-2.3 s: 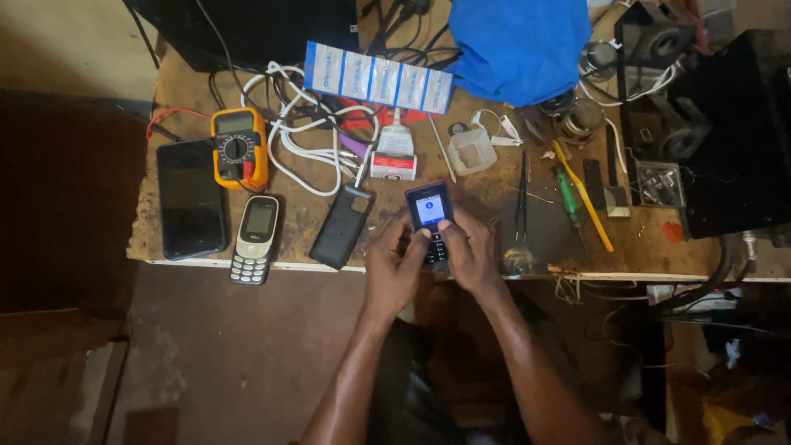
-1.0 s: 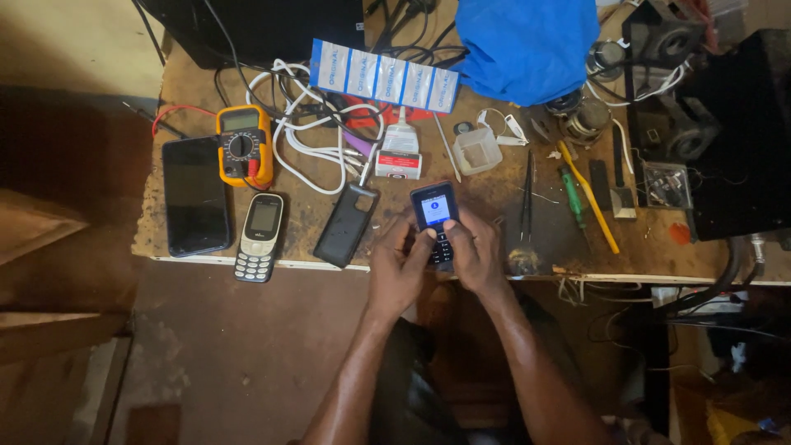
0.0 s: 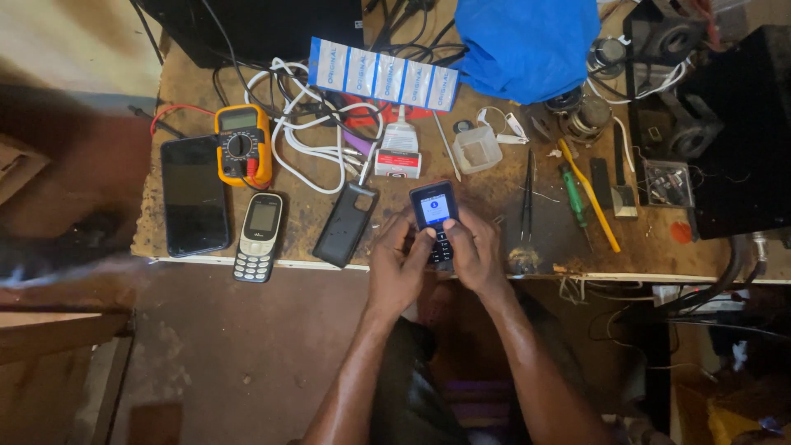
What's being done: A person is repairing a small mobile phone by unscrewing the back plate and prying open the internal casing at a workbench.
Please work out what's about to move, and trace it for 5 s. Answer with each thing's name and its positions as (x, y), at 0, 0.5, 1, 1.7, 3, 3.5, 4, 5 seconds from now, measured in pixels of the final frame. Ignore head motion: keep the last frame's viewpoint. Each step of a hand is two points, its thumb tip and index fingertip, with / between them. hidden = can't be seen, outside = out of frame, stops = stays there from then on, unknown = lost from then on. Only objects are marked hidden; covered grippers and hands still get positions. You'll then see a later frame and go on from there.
right hand: (447, 214)/(435, 230) (449, 211)/(438, 230) (445, 214)/(436, 232) (451, 213)/(432, 222) (452, 218)/(437, 228) (456, 214)/(437, 223) (454, 211)/(439, 228) (459, 217)/(451, 240)

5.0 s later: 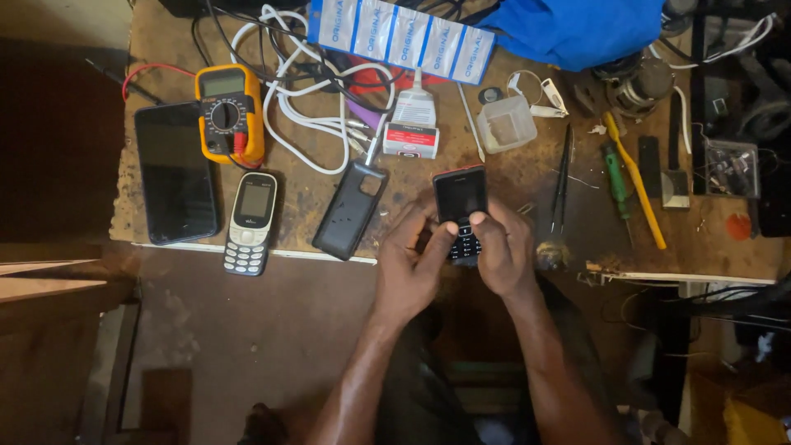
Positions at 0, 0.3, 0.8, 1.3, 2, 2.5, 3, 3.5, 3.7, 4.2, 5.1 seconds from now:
right hand: (483, 208)/(471, 233) (482, 207)/(468, 230) (483, 207)/(470, 232) (482, 207)/(468, 230) (482, 208)/(471, 234) (481, 209)/(461, 224) (482, 208)/(465, 226) (481, 203)/(458, 218) (481, 208)/(463, 218) (479, 204)/(469, 226) (480, 202)/(467, 226)

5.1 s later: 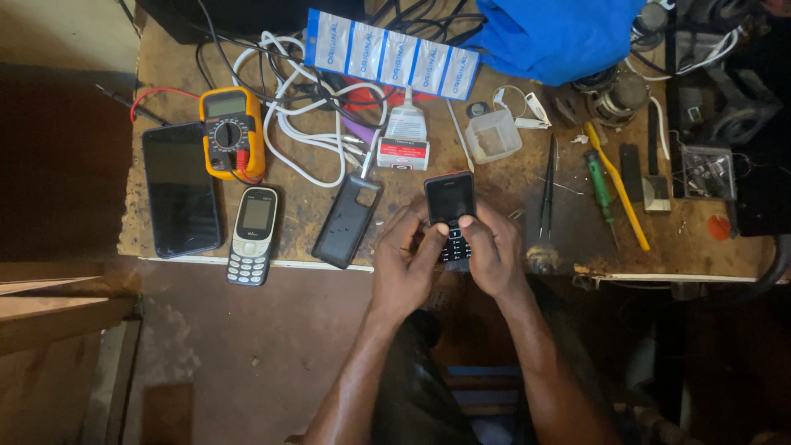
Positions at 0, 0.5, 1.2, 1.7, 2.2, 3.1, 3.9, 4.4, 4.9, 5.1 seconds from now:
right hand: (469, 210)/(459, 233) (465, 208)/(450, 226) (468, 208)/(453, 228) (465, 218)/(458, 236) (458, 219)/(452, 233) stops

